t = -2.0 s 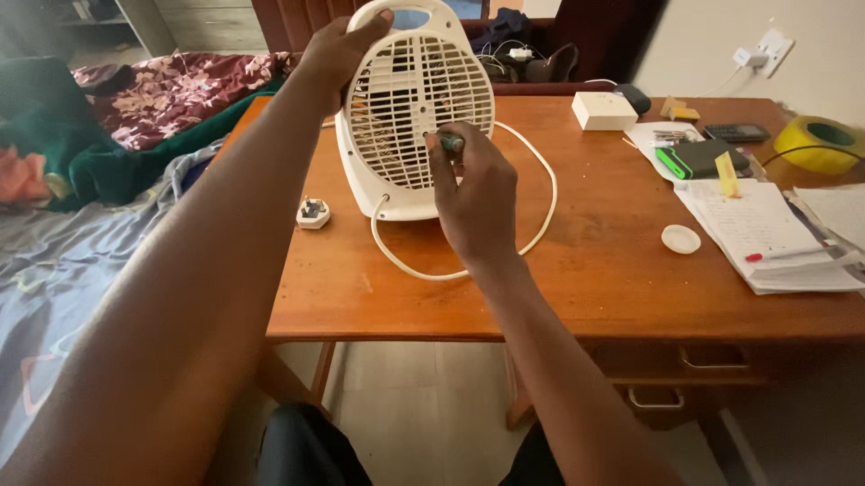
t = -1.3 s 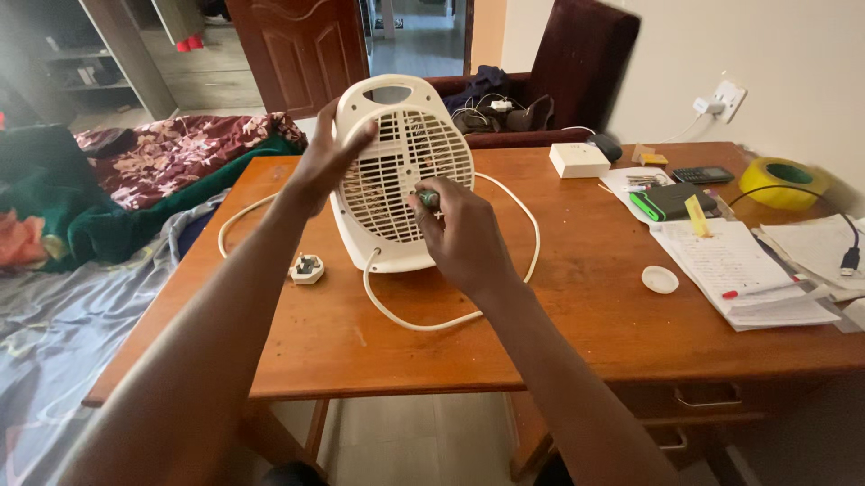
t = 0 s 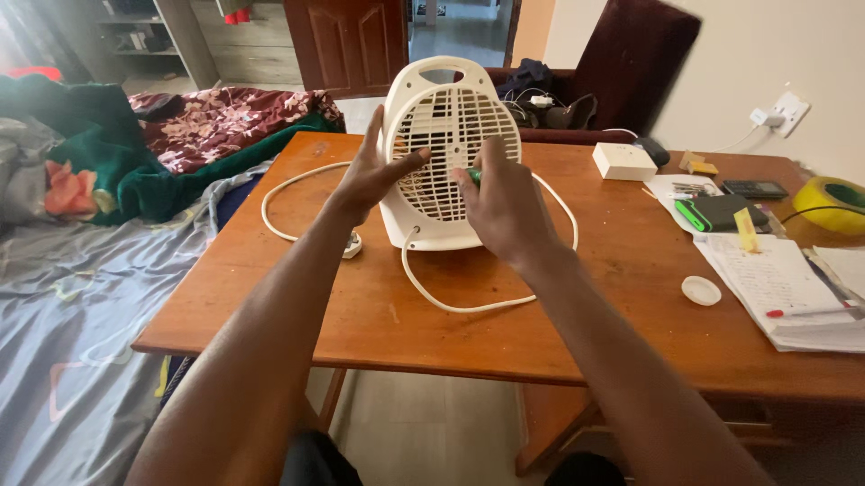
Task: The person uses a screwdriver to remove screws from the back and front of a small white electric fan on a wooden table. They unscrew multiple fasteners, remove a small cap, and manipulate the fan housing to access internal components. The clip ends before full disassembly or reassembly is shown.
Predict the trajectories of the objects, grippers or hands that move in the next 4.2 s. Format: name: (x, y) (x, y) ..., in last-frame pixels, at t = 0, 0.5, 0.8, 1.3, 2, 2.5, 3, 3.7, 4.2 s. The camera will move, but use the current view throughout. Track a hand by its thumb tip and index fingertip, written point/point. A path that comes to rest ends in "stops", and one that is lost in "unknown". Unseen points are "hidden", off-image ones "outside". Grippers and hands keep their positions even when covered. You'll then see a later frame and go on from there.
right hand: (452, 165)/(476, 165) (476, 178)/(474, 162) (469, 165)/(488, 160) (470, 175)/(484, 163) (472, 175)/(491, 190) (471, 190)/(474, 182) (471, 183)/(480, 173) (479, 184)/(472, 171) (467, 182)/(481, 174)

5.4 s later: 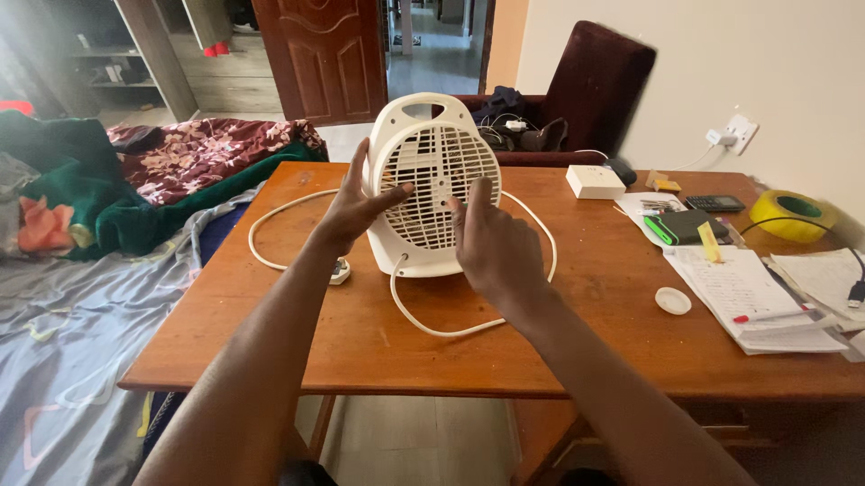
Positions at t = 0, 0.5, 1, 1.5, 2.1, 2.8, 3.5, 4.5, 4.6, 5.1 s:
green-handled screwdriver: (454, 205) (451, 204) (457, 204) (458, 209) (456, 208) (455, 205) (468, 210) (460, 210) (462, 213) (512, 236)
right hand: (454, 208)/(474, 199) (457, 215)/(459, 204) (458, 211)/(466, 205) (458, 206)/(471, 201) (454, 208)/(470, 208) (469, 220)/(464, 207) (456, 200)/(483, 197) (459, 215)/(470, 212) (460, 219)/(469, 213) (496, 228)/(510, 233)

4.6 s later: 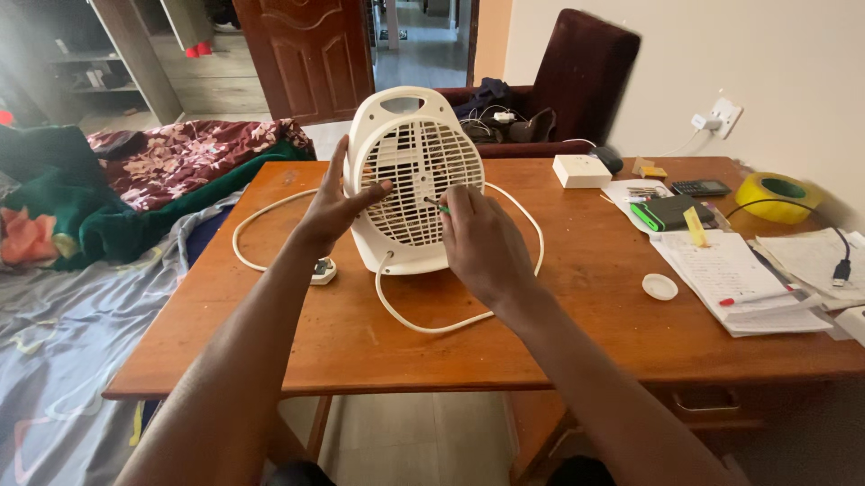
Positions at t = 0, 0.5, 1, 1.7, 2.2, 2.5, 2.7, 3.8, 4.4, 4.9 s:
small white electric fan: (414, 181) (412, 182) (414, 183) (447, 199) (470, 210) (444, 158) (419, 181) (416, 191) (412, 188) (412, 181)
green-handled screwdriver: (441, 207) (492, 228) (507, 240) (500, 252) hidden hidden hidden (456, 300) (422, 307) (416, 313)
left hand: (388, 191)/(344, 141) (389, 192)/(344, 140) (391, 197)/(346, 148) (462, 261)/(424, 180) (478, 268)/(478, 206) (459, 224)/(380, 161) (432, 214)/(353, 170) (385, 261)/(358, 234) (383, 255)/(362, 246) (370, 242)/(373, 236)
right hand: (438, 213)/(448, 207) (475, 221)/(490, 225) (487, 227)/(501, 228) (511, 222)/(482, 209) (496, 216)/(477, 203) (508, 212)/(497, 201) (492, 216)/(489, 206) (449, 292)/(442, 296) (413, 298)/(413, 297) (409, 306)/(407, 306)

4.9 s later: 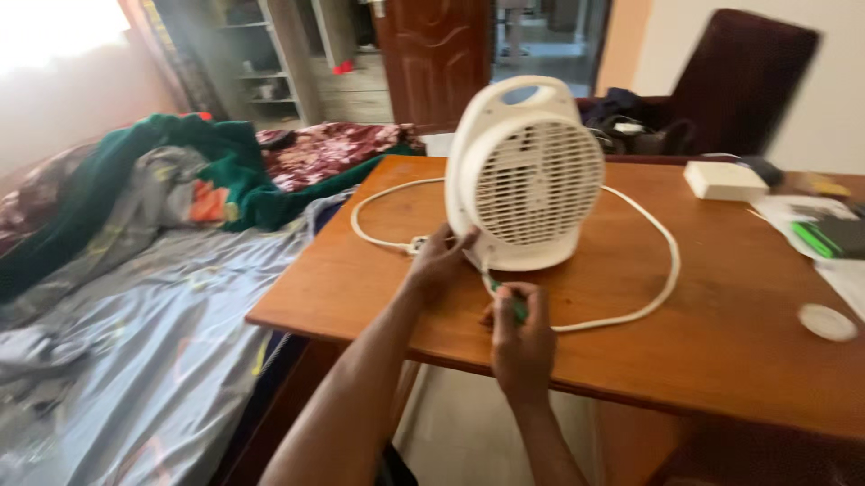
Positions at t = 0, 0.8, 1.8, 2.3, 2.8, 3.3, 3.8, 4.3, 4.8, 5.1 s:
small white electric fan: (523, 175) (522, 168) stops
green-handled screwdriver: (510, 300) (506, 305) (540, 238) (536, 248) (495, 213) (486, 208) (479, 200) (476, 194) (477, 201) (480, 200)
left hand: (473, 229)/(476, 226) (472, 218)/(470, 217) (474, 214)/(470, 216) (474, 213)/(469, 220) (473, 208)/(470, 214) (477, 214)/(469, 217) (475, 215)/(464, 215) (481, 222)/(470, 213) (480, 219)/(471, 205) (483, 220)/(471, 206)
right hand: (504, 291)/(502, 292) (502, 296)/(498, 301) (536, 236)/(542, 241) (530, 244)/(541, 249) (484, 215)/(498, 218) (474, 210)/(488, 212) (469, 200)/(484, 202) (469, 198)/(478, 190) (470, 205)/(482, 198) (468, 198)/(489, 208)

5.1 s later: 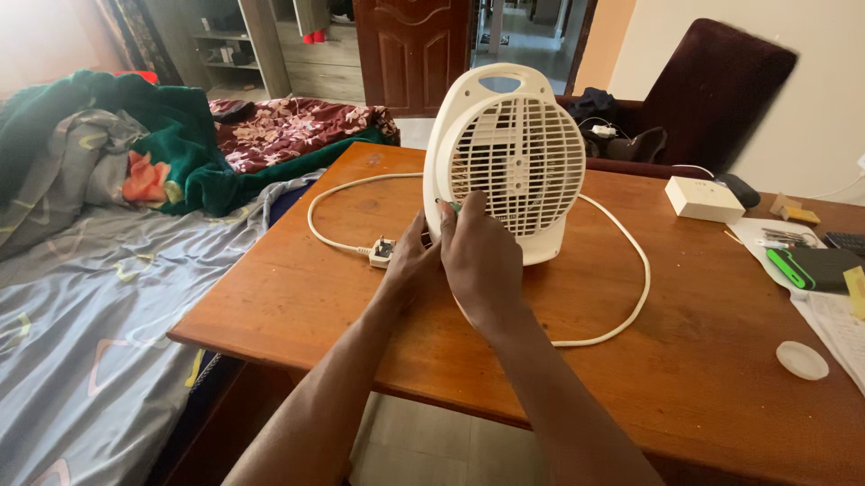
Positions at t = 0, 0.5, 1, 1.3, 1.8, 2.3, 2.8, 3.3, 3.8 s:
green-handled screwdriver: (454, 207) (441, 201) (437, 202) (440, 203) (462, 219) (449, 218) (452, 213) stops
right hand: (441, 204)/(464, 216) (442, 188)/(463, 230) (431, 205)/(447, 204) (445, 227)/(444, 208) (443, 208)/(459, 214) (438, 225)/(450, 212) (444, 217)/(451, 201) stops

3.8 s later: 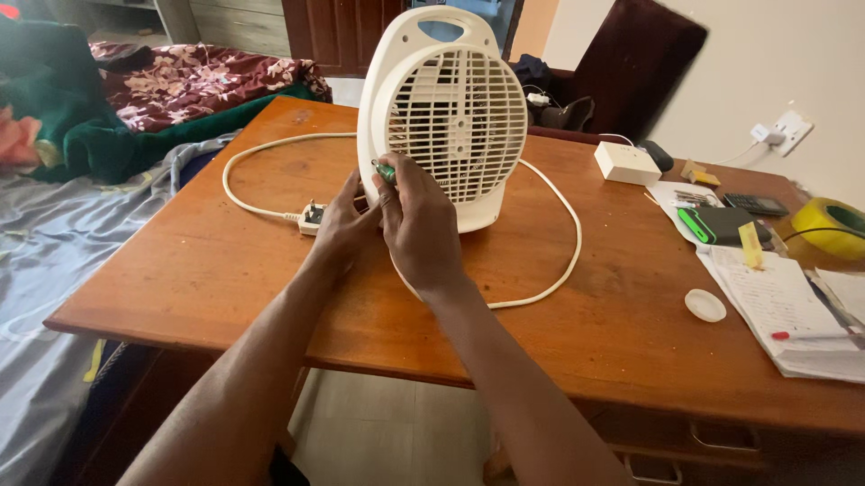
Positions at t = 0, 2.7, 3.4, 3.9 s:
small white electric fan: (442, 121) (420, 174) (447, 130) (444, 118)
green-handled screwdriver: (385, 171) hidden (377, 160) (378, 152)

